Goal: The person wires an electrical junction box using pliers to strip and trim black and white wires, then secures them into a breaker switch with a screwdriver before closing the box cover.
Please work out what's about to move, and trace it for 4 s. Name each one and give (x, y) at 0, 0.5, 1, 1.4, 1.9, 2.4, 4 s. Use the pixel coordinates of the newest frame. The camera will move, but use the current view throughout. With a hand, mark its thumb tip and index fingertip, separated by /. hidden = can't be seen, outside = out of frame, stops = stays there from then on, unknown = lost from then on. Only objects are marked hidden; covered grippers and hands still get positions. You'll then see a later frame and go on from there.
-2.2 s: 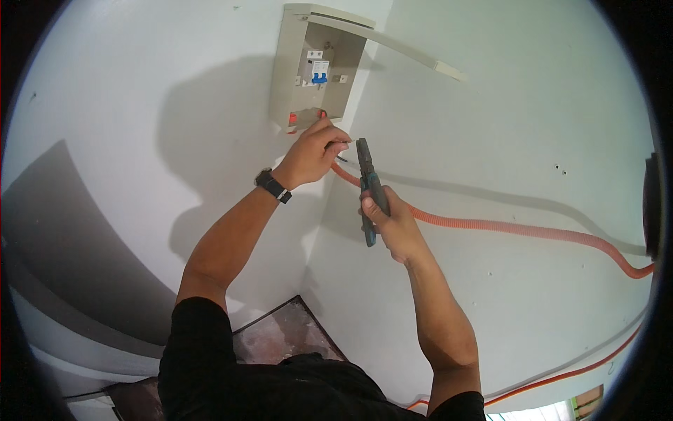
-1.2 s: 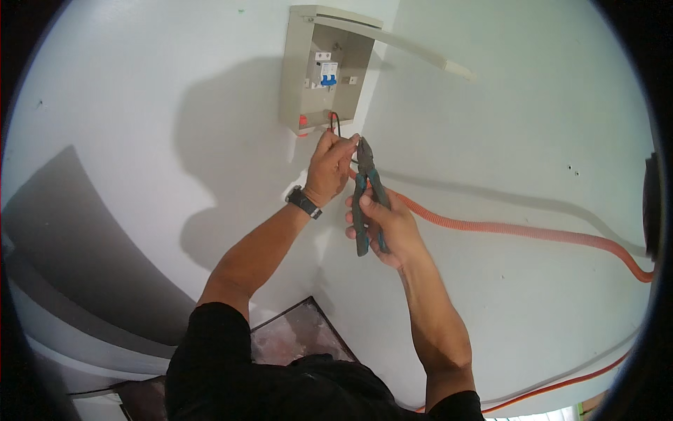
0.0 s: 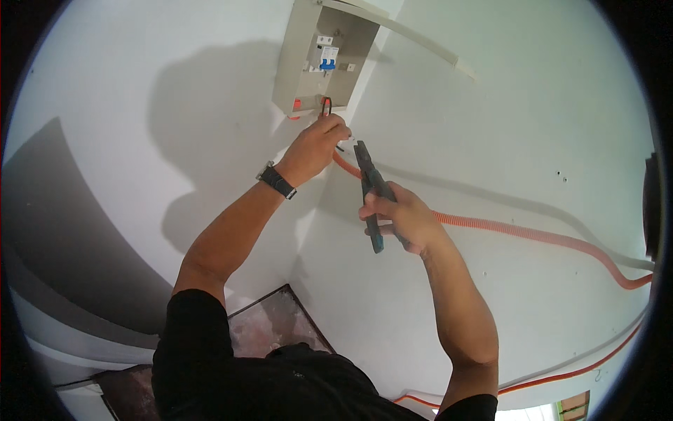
teal-handled pliers: (372, 184) (372, 177) (370, 177) (378, 177) (370, 172) (366, 173) (373, 160)
black wire: (330, 108) (331, 109) (332, 112) (329, 109) (328, 108) (327, 107) (316, 116)
left hand: (337, 139)/(346, 134) (336, 143)/(344, 139) (339, 146)/(346, 143) (342, 141)/(348, 139) (346, 135)/(347, 135) (343, 135)/(344, 134) (332, 110)/(333, 111)
right hand: (370, 198)/(370, 198) (366, 195)/(369, 194) (365, 189)/(367, 192) (374, 197)/(379, 196) (362, 195)/(372, 193) (361, 193)/(370, 195) (356, 177)/(359, 177)

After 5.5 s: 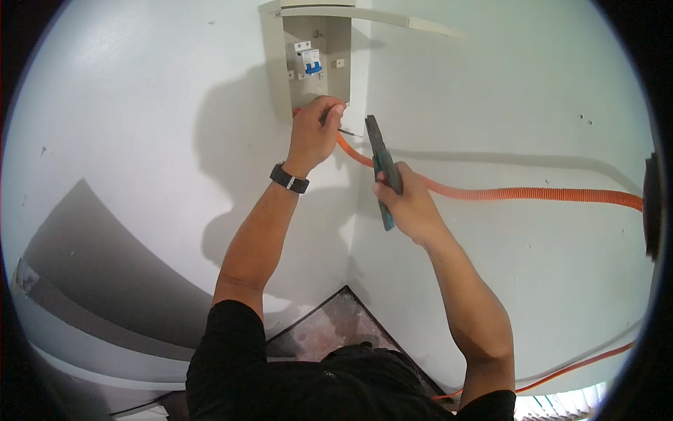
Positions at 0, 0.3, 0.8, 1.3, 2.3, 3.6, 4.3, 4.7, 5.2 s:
teal-handled pliers: (383, 163) (384, 131) (366, 111) (370, 124) (390, 157) (377, 165) (377, 128) (387, 154) (373, 153)
black wire: (345, 132) (352, 125) (354, 127) (319, 99) (309, 102) (308, 106) (319, 97) (311, 101) (313, 103)
left hand: (340, 108)/(342, 106) (352, 124)/(359, 109) (345, 125)/(350, 125) (340, 130)/(343, 127) (341, 132)/(344, 133) (347, 131)/(348, 128) (349, 113)/(351, 110) (343, 119)/(345, 113) (342, 125)/(345, 124)
right hand: (375, 185)/(381, 184) (371, 144)/(377, 145) (361, 130)/(370, 129) (364, 151)/(376, 149) (402, 184)/(410, 167) (369, 181)/(378, 183) (394, 153)/(392, 146) (388, 170)/(393, 164) (379, 173)/(378, 165)

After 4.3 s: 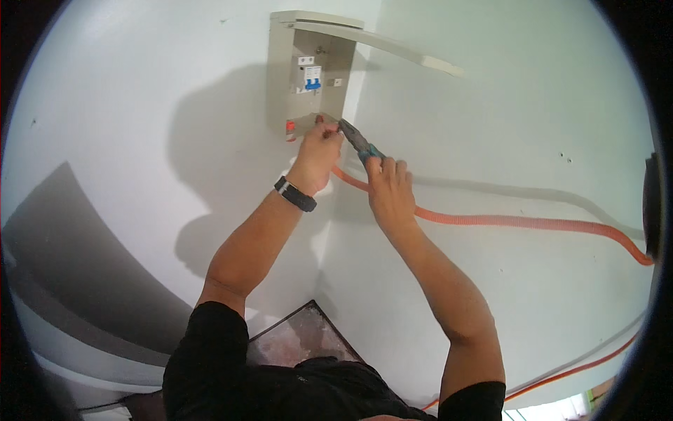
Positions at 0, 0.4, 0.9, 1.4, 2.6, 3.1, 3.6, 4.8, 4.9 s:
teal-handled pliers: (366, 152) (377, 179) (365, 178) (364, 178) (362, 175) (355, 179) (345, 177) (359, 191) (359, 191)
left hand: (341, 135)/(342, 132) (335, 141)/(337, 134) (334, 146)/(336, 145) (338, 145)/(338, 147) (336, 143)/(334, 146) (333, 139)/(328, 144) (326, 135)/(322, 142) (335, 155)/(330, 154) (336, 155)/(332, 154)
right hand: (379, 177)/(379, 170) (377, 195)/(380, 189) (370, 197)/(367, 189) (365, 213)/(364, 194) (356, 200)/(365, 195) (353, 199)/(356, 197) (333, 206)/(342, 183) (349, 212)/(357, 197) (347, 213)/(358, 197)

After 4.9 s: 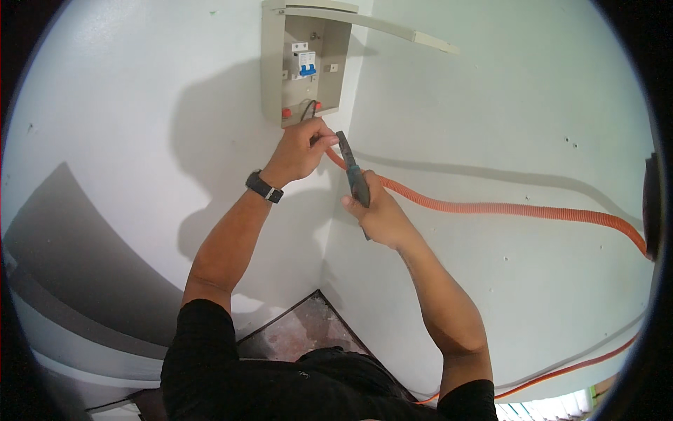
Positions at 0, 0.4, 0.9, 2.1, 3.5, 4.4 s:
teal-handled pliers: (355, 176) (360, 166) (344, 155) (364, 169) (362, 150) (367, 164)
left hand: (332, 140)/(328, 140) (327, 129)/(324, 129) (317, 120)/(314, 123) (337, 134)/(334, 132) (321, 131)/(323, 126) (323, 117)/(318, 116)
right hand: (343, 198)/(355, 182) (348, 189)/(357, 185) (334, 182)/(349, 173) (355, 193)/(368, 189) (366, 177)/(373, 168) (356, 188)/(366, 181)

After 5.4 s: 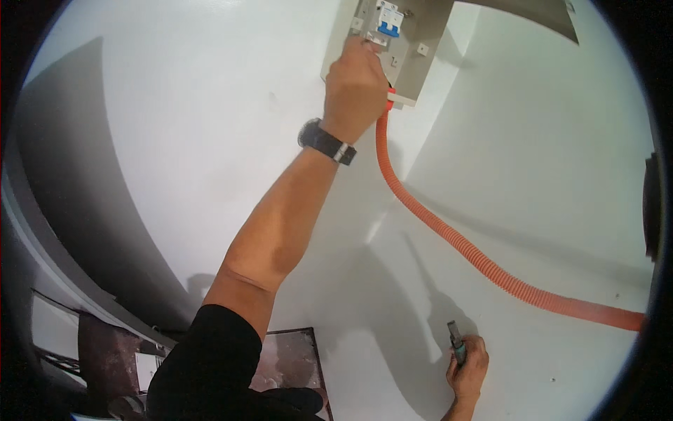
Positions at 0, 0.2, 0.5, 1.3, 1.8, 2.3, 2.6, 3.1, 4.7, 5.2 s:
teal-handled pliers: (459, 345) (459, 353) (451, 350) (426, 355) hidden hidden hidden outside hidden hidden
black and blue screwdriver: hidden hidden hidden hidden hidden hidden hidden hidden (499, 174) (478, 131)
black wire: (388, 83) (383, 78) (379, 75) (373, 67) (380, 68) (379, 66) (368, 62) hidden (390, 90) (376, 77)
left hand: (376, 48)/(376, 50) (366, 47)/(369, 47) (359, 58)/(359, 50) (364, 52)/(358, 42) (366, 64)/(360, 49) (373, 62)/(363, 55) (350, 53)/(341, 49) (375, 56)/(362, 48) (377, 73)/(371, 69) (358, 71)/(349, 69)
right hand: (453, 358)/(463, 343) (454, 357)/(466, 344) (448, 358)/(457, 351) (420, 371)/(426, 368) outside outside outside outside (481, 225)/(500, 177) (481, 165)/(491, 133)

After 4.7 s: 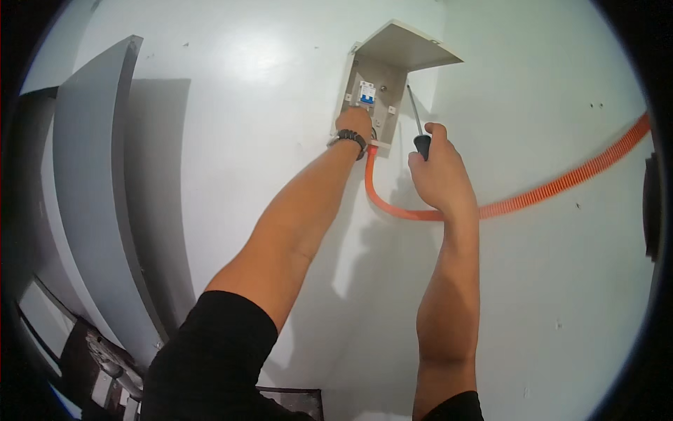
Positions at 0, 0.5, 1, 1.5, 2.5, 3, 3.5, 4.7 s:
black and blue screwdriver: (421, 134) (418, 129) (413, 131) (408, 132) (402, 122) (401, 118) (402, 119) (412, 104)
black wire: (373, 132) (364, 125) (360, 124) (354, 123) (362, 125) stops
left hand: (363, 119)/(360, 119) (352, 120)/(347, 120) (346, 119)/(338, 114) (342, 117)/(334, 114) (353, 117)/(343, 116) stops
right hand: (419, 166)/(428, 141) (424, 148)/(431, 132) (417, 150)/(424, 139) (420, 147)/(423, 136) (415, 131)/(423, 122) (416, 126)/(423, 117) (414, 126)/(422, 116) (420, 115)/(420, 105)

